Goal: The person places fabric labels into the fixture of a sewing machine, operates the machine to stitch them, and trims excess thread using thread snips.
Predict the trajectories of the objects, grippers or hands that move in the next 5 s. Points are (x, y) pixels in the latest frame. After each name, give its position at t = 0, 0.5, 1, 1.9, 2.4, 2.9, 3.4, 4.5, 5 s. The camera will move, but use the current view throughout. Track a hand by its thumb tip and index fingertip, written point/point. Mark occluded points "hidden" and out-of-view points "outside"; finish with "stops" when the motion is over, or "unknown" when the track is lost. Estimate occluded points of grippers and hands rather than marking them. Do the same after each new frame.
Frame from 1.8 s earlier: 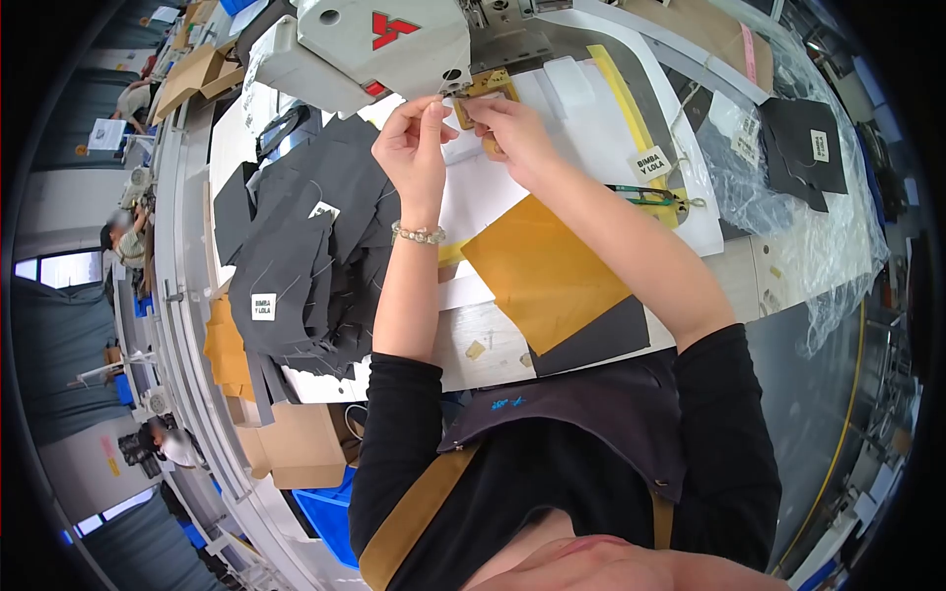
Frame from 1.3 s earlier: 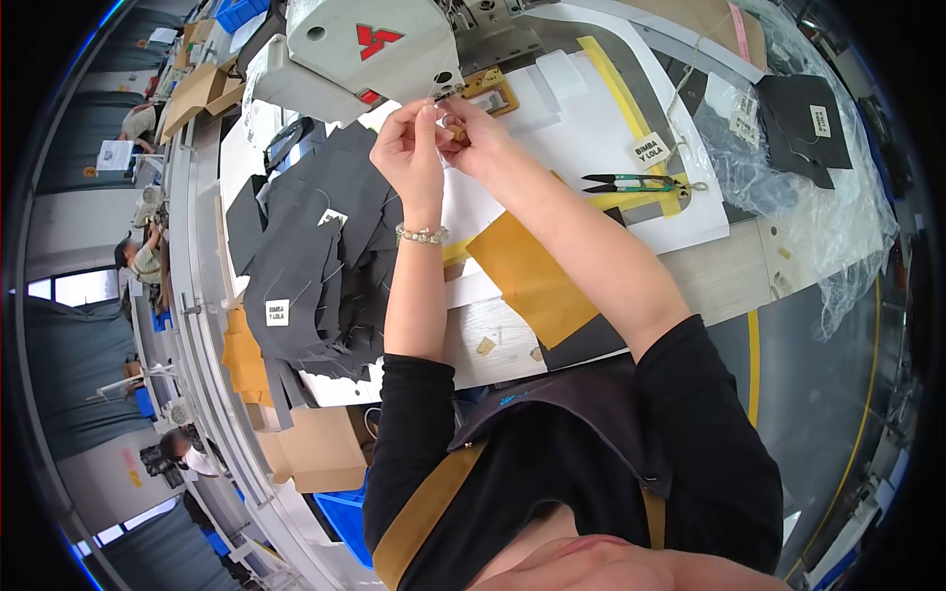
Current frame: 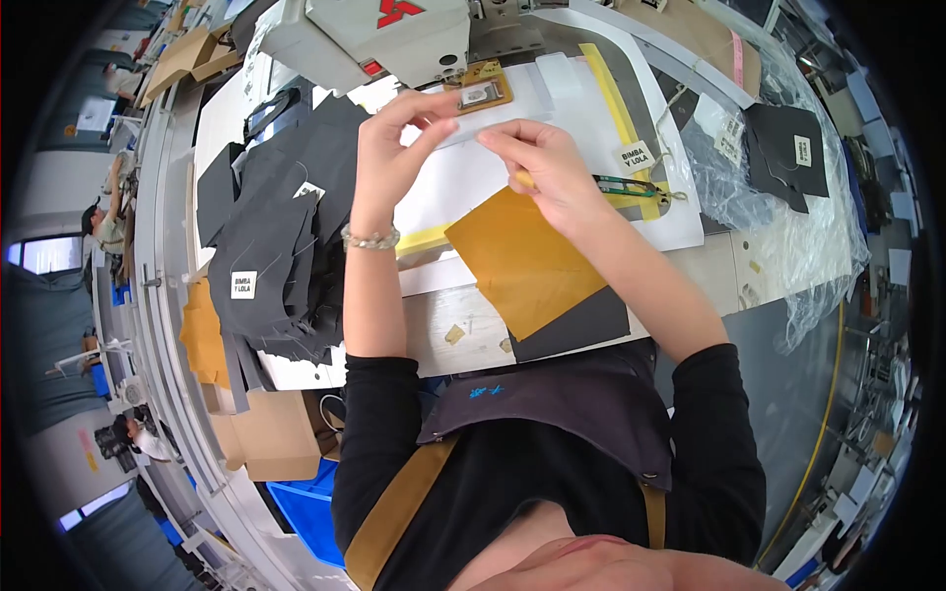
left hand: (451, 125)/(453, 98) (467, 185)/(468, 172) (385, 310)/(377, 319) (502, 547)/(504, 543) (511, 547)/(512, 543) (506, 553)/(511, 548) (502, 506)/(510, 506) (525, 328)/(532, 311) (480, 312)/(482, 300)
right hand: (483, 134)/(484, 146) (489, 171)/(473, 186) (522, 137)/(481, 165) (495, 99)/(462, 119) (430, 137)/(400, 156) (436, 142)/(419, 150) (508, 147)/(486, 158) (478, 76)/(477, 61) (476, 89)/(479, 82)

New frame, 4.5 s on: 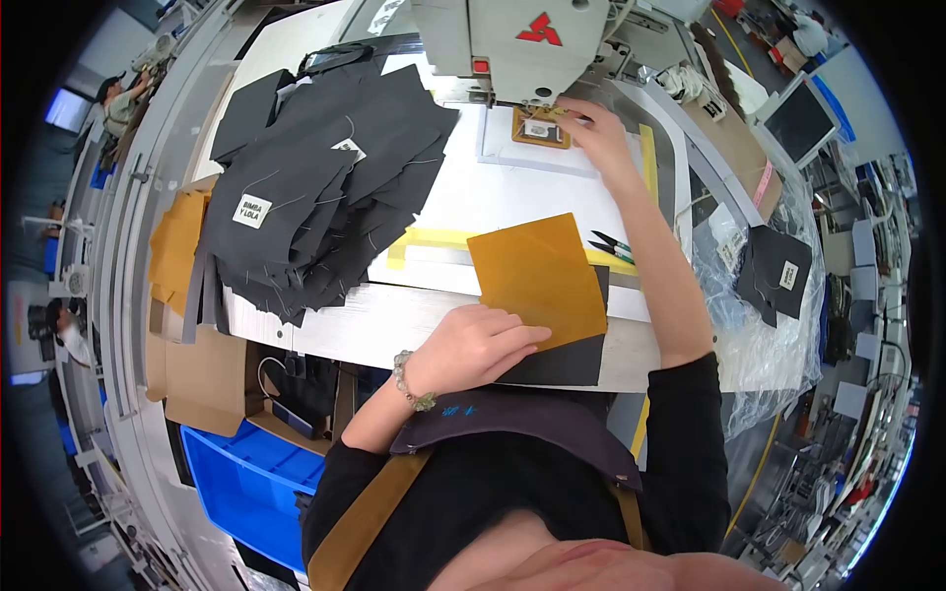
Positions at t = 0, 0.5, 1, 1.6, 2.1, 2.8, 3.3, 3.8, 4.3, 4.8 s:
left hand: (527, 350)/(540, 336) (489, 323)/(495, 313) (502, 323)/(513, 314) (542, 280)/(559, 272) (584, 277)/(602, 270) (623, 293)/(638, 286) (637, 302)/(651, 295) (638, 296)/(653, 289) (614, 290)/(632, 286) (442, 150)/(445, 144)
right hand: (556, 117)/(557, 103) (546, 127)/(549, 121) (566, 103)/(556, 88) (580, 92)/(573, 92) (559, 93)/(557, 97) (534, 101)/(534, 105) (530, 105)/(539, 114) (550, 118)/(544, 113) (554, 99)/(547, 97) (546, 124)/(540, 127)

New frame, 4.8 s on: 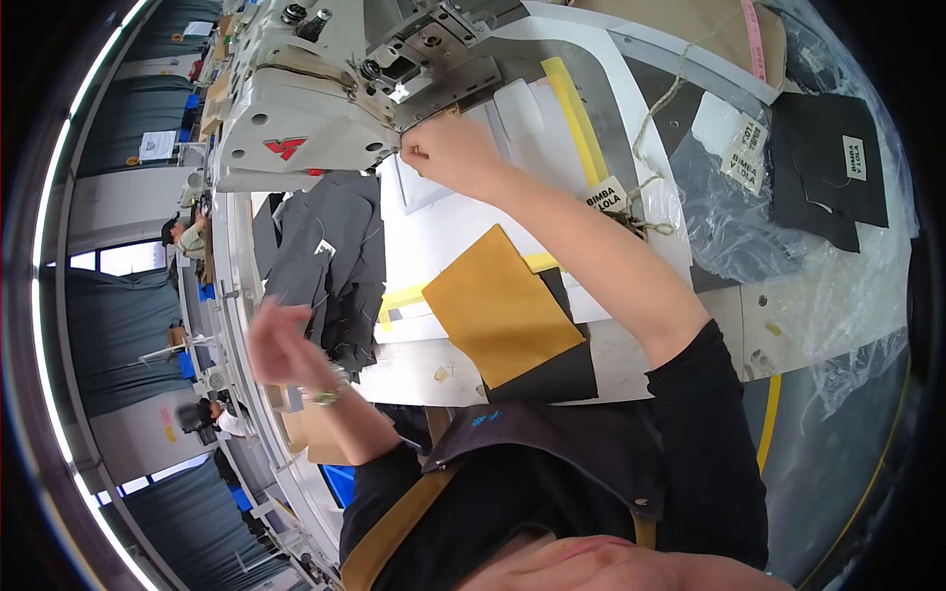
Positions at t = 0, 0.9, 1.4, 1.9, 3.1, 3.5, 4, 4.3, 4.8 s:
green and black thread snips: (545, 233) (545, 233) (545, 233) (545, 233) (545, 233) (545, 233) (561, 217) (545, 207) (499, 218)
left hand: (277, 307)/(278, 300) (246, 108)/(253, 94) (226, 131)/(236, 116) (216, 132)/(227, 118) (420, 186)/(417, 186) (417, 186)/(413, 184) (416, 186)/(411, 187) (423, 193)/(418, 194) (429, 202)/(424, 205)
right hand: (414, 157)/(414, 162) (446, 175)/(425, 163) (443, 182)/(423, 168) (443, 190)/(424, 178) (471, 190)/(468, 188) (532, 213)/(530, 213) (574, 229)/(571, 210) (558, 219)/(555, 208) (488, 231)/(481, 204)

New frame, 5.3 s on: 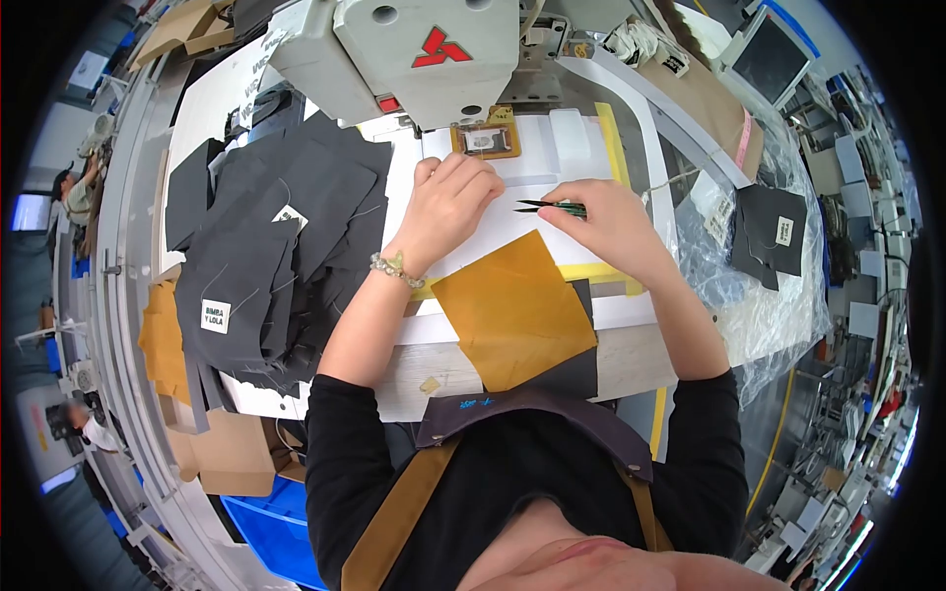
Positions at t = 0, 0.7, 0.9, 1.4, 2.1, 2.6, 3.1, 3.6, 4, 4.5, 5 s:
green and black thread snips: (560, 208) (549, 214) (556, 218) (568, 212) (539, 205) (573, 202) (626, 245) (597, 214) (612, 213) (599, 220) (611, 214)
left hand: (490, 190)/(492, 191) (491, 189)/(494, 191) (490, 188)/(494, 191) (486, 189)/(491, 190) (490, 187)/(492, 189) (488, 184)/(489, 187) (549, 151)/(551, 152) (545, 161)/(543, 160) (538, 166)/(539, 166) (547, 163)/(545, 166) (538, 167)/(540, 169)
right hand: (545, 215)/(553, 207) (532, 224)/(543, 224) (537, 228)/(546, 226) (553, 220)/(563, 214) (526, 217)/(543, 209) (562, 209)/(574, 201) (624, 224)/(586, 221) (577, 186)/(546, 186) (589, 188)/(559, 186) (571, 195)/(549, 198) (576, 186)/(558, 188)

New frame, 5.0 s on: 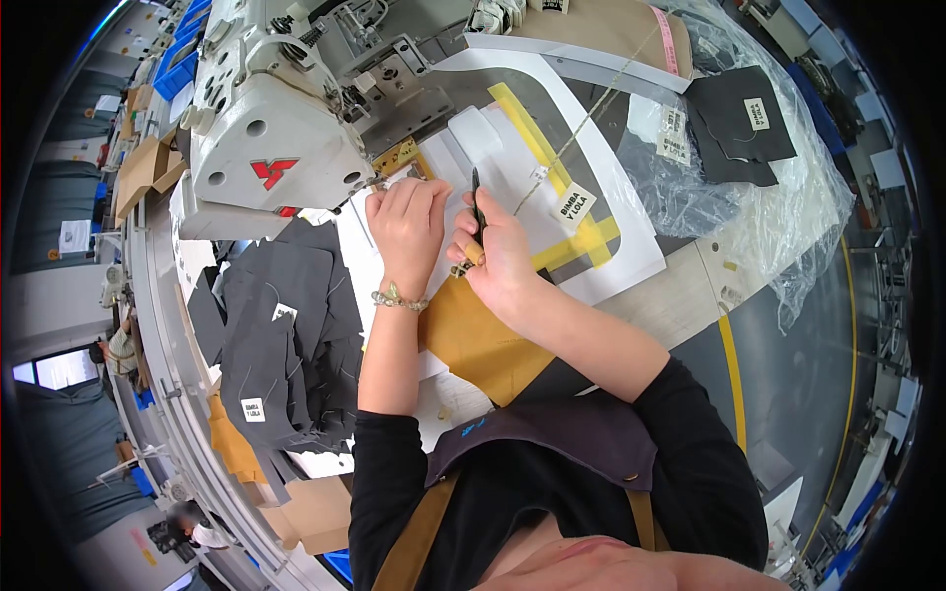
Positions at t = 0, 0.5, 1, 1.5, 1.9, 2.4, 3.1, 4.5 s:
green and black thread snips: (477, 219) (476, 213) (506, 202) (537, 166) (528, 179) stops
left hand: (442, 188)/(441, 191) (441, 189)/(440, 192) (438, 192)/(435, 194) (381, 219)/(377, 221) (378, 201)/(374, 205) (377, 199)/(378, 199) (376, 196)/(374, 201) (387, 198)/(383, 199)
right hand: (482, 188)/(466, 199) (480, 184)/(466, 195) (513, 171)/(498, 179) (538, 173)/(541, 146) (419, 148)/(419, 128) (398, 146)/(398, 137) (400, 151)/(399, 141) (399, 193)/(388, 180)

